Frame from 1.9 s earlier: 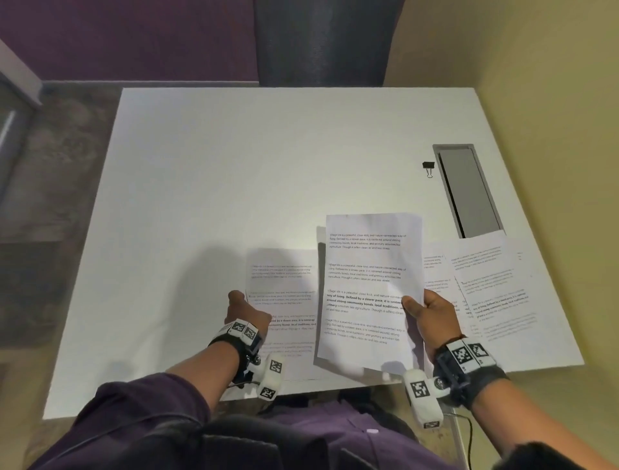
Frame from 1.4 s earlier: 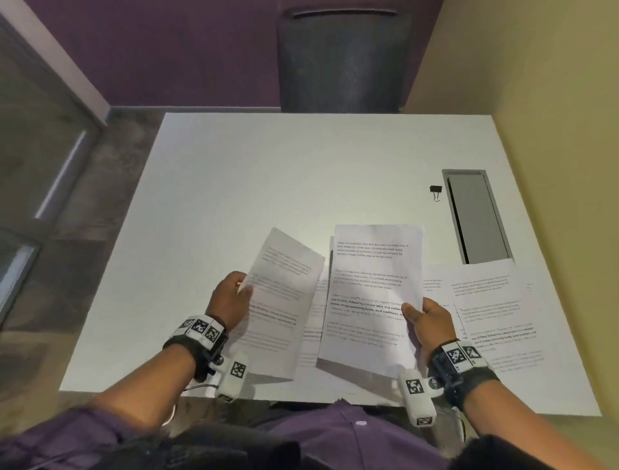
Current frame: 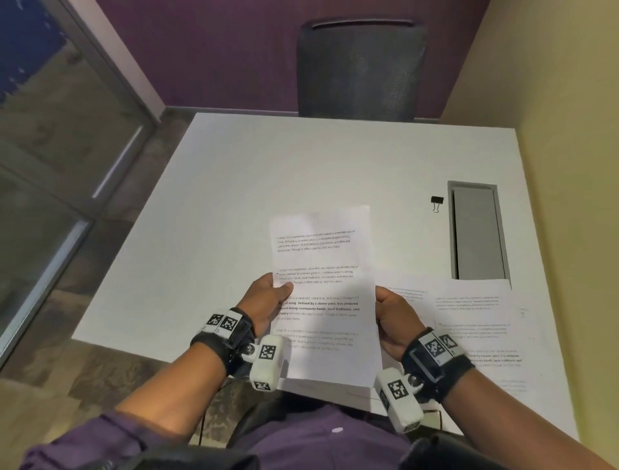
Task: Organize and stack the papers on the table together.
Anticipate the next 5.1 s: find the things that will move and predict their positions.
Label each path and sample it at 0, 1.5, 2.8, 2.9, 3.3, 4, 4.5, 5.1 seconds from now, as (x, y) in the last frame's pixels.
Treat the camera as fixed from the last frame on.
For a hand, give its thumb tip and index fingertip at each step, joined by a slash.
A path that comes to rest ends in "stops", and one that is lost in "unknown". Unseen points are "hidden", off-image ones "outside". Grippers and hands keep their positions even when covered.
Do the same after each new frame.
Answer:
stack of printed papers: (324, 296) (297, 283) (388, 311) (416, 313) (435, 326) (401, 324) (403, 330) (395, 341)
left hand: (291, 287)/(294, 281) (245, 280)/(255, 272) (344, 259)/(361, 259) (374, 265)/(363, 229) (389, 323)/(399, 311) (360, 325)/(372, 315) (363, 335)/(373, 324) (355, 345)/(364, 336)
right hand: (355, 310)/(346, 294) (340, 319)/(337, 316) (427, 319)/(412, 306) (468, 325)/(455, 315) (477, 340)/(469, 328) (514, 370)/(541, 359) (511, 370)/(530, 358) (532, 374)/(532, 363)

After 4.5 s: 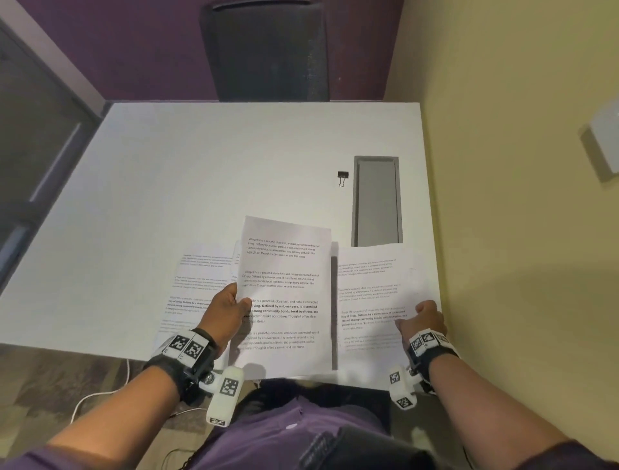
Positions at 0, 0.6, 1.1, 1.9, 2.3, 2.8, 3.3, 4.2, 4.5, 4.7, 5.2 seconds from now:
stack of printed papers: (285, 297) (277, 307) (266, 295) (265, 269) (226, 260) (211, 257) (224, 260) (249, 220) (242, 262) (230, 264) (236, 274)
printed paper sheet: (375, 306) (370, 308) (367, 288) (265, 269) hidden hidden hidden hidden hidden hidden hidden
left hand: (246, 304)/(255, 293) (238, 314)/(246, 305) (228, 303)/(236, 292) (219, 265)/(233, 260) (188, 256)/(200, 252) (174, 254)/(187, 250) (188, 253)/(202, 249) (183, 227)/(168, 216) (173, 250)/(168, 218) (169, 264)/(179, 253) (182, 274)/(190, 270)
right hand: (396, 325)/(415, 313) (412, 326)/(414, 317) (408, 298)/(401, 301) (308, 269)/(306, 268) (253, 274)/(270, 245) (237, 268)/(250, 252) (245, 277)/(250, 259) (300, 262)/(295, 248) (297, 276)/(294, 276) (282, 283)/(279, 280) (276, 309)/(277, 303)

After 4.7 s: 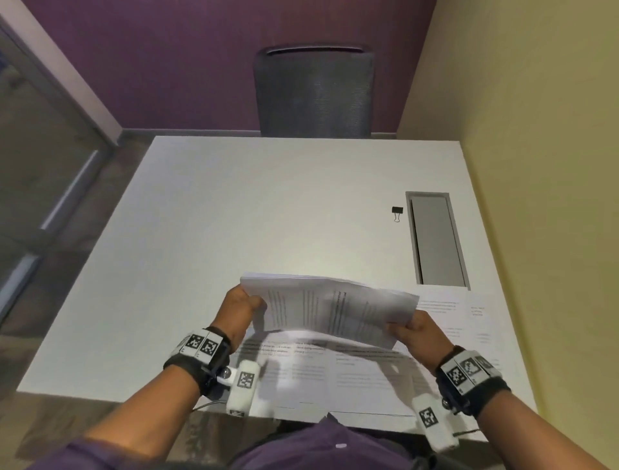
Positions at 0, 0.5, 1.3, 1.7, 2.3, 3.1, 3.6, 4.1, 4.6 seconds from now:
stack of printed papers: (327, 308) (318, 316) (329, 324) (343, 304) (434, 322) (435, 327) (408, 315) (345, 320) (354, 321)
printed paper sheet: (366, 366) (366, 366) (366, 366) (366, 366) (366, 366) (369, 327) (339, 295) (343, 319) hidden
left hand: (260, 308)/(270, 296) (261, 316)/(268, 311) (275, 321)/(278, 322) (292, 279)/(309, 282) (338, 333)/(322, 320) (334, 326)/(335, 326) (306, 284)/(300, 291) (322, 318)/(303, 287) (319, 312)/(299, 280)
right hand: (388, 329)/(381, 325) (364, 353)/(365, 347) (378, 358)/(382, 356) (386, 309)/(383, 280) (465, 329)/(460, 328) (467, 332)/(462, 326) (428, 318)/(422, 312) (372, 329)/(366, 318) (379, 338)/(368, 316)

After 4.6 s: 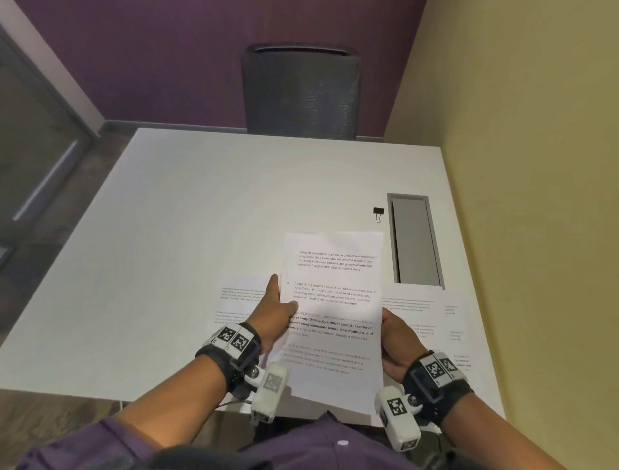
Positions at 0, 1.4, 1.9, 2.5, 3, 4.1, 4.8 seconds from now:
stack of printed papers: (331, 316) (283, 261) (246, 298) (261, 294) (252, 310) (250, 311) (247, 306)
left hand: (296, 306)/(278, 275) (250, 296)/(252, 279) (165, 301)/(151, 274) (192, 302)/(197, 289) (190, 314)/(199, 305) (195, 316)/(200, 308) (194, 317)/(199, 308)
right hand: (353, 331)/(345, 311) (329, 324)/(323, 301) (297, 328)/(290, 318) (313, 313)/(312, 313) (303, 328)/(305, 333) (291, 335)/(291, 333) (290, 334)/(297, 338)

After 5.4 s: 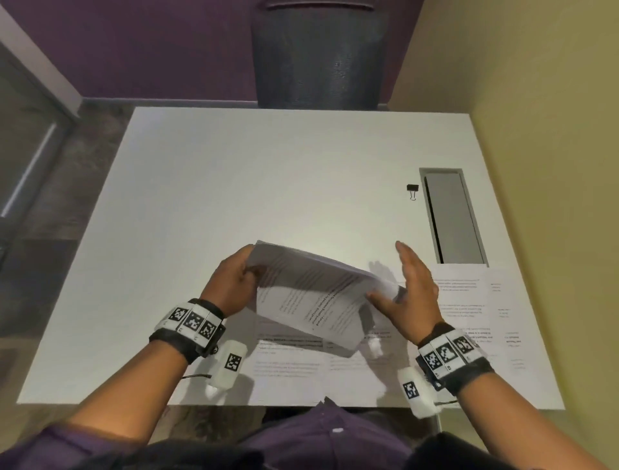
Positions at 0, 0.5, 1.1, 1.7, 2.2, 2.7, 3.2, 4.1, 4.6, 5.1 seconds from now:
stack of printed papers: (319, 296) (391, 288) (427, 306) (418, 307) (404, 300) (363, 299) (357, 307) (296, 269) (266, 275) (235, 292)
printed paper sheet: (358, 359) (358, 359) (358, 359) (353, 321) (320, 284) (363, 301) hidden hidden hidden hidden
left hand: (245, 276)/(268, 259) (341, 289)/(318, 268) (336, 323)/(317, 322) (331, 330)/(325, 329) (276, 286)/(279, 276) (315, 295)/(313, 292) (321, 305)/(310, 287) (269, 291)/(263, 279) (190, 286)/(178, 271) (164, 307)/(175, 296)
right hand: (371, 294)/(395, 251) (427, 289)/(421, 289) (455, 312)/(451, 307) (446, 313)/(443, 308) (430, 306)/(426, 300) (387, 305)/(381, 297) (389, 331)/(374, 305) (358, 314)/(341, 293) (323, 299)/(318, 285) (291, 307)/(284, 308)

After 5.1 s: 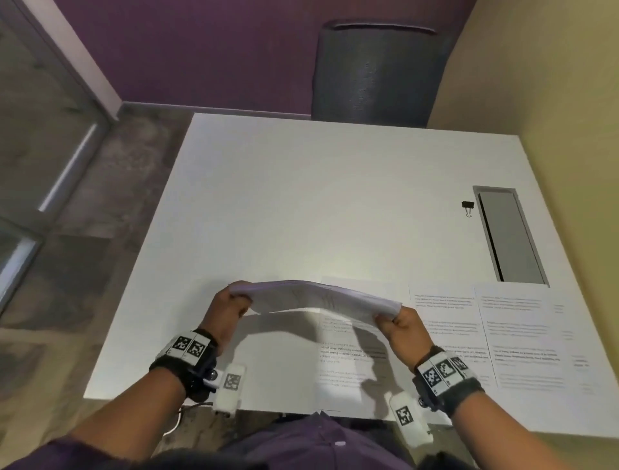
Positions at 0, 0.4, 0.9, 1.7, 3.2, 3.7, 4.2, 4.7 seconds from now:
stack of printed papers: (317, 298) (324, 303) (327, 313) (378, 330) (463, 333) (455, 327) (489, 306) (483, 328)
printed paper sheet: (353, 349) (353, 349) (353, 349) (353, 349) (353, 349) (348, 319) (403, 278) (441, 315)
left hand: (248, 308)/(258, 298) (261, 310)/(271, 300) (270, 319)/(277, 312) (318, 299)/(340, 303) (354, 353)/(321, 340) (335, 325)/(331, 323) (410, 300)/(403, 283) (453, 333)/(429, 296)
right hand: (375, 316)/(366, 316) (375, 331)/(371, 330) (384, 335)/(379, 334) (438, 344)/(464, 300) (506, 349)/(497, 341) (495, 345)/(489, 334) (503, 326)/(495, 316) (524, 360)/(504, 330)

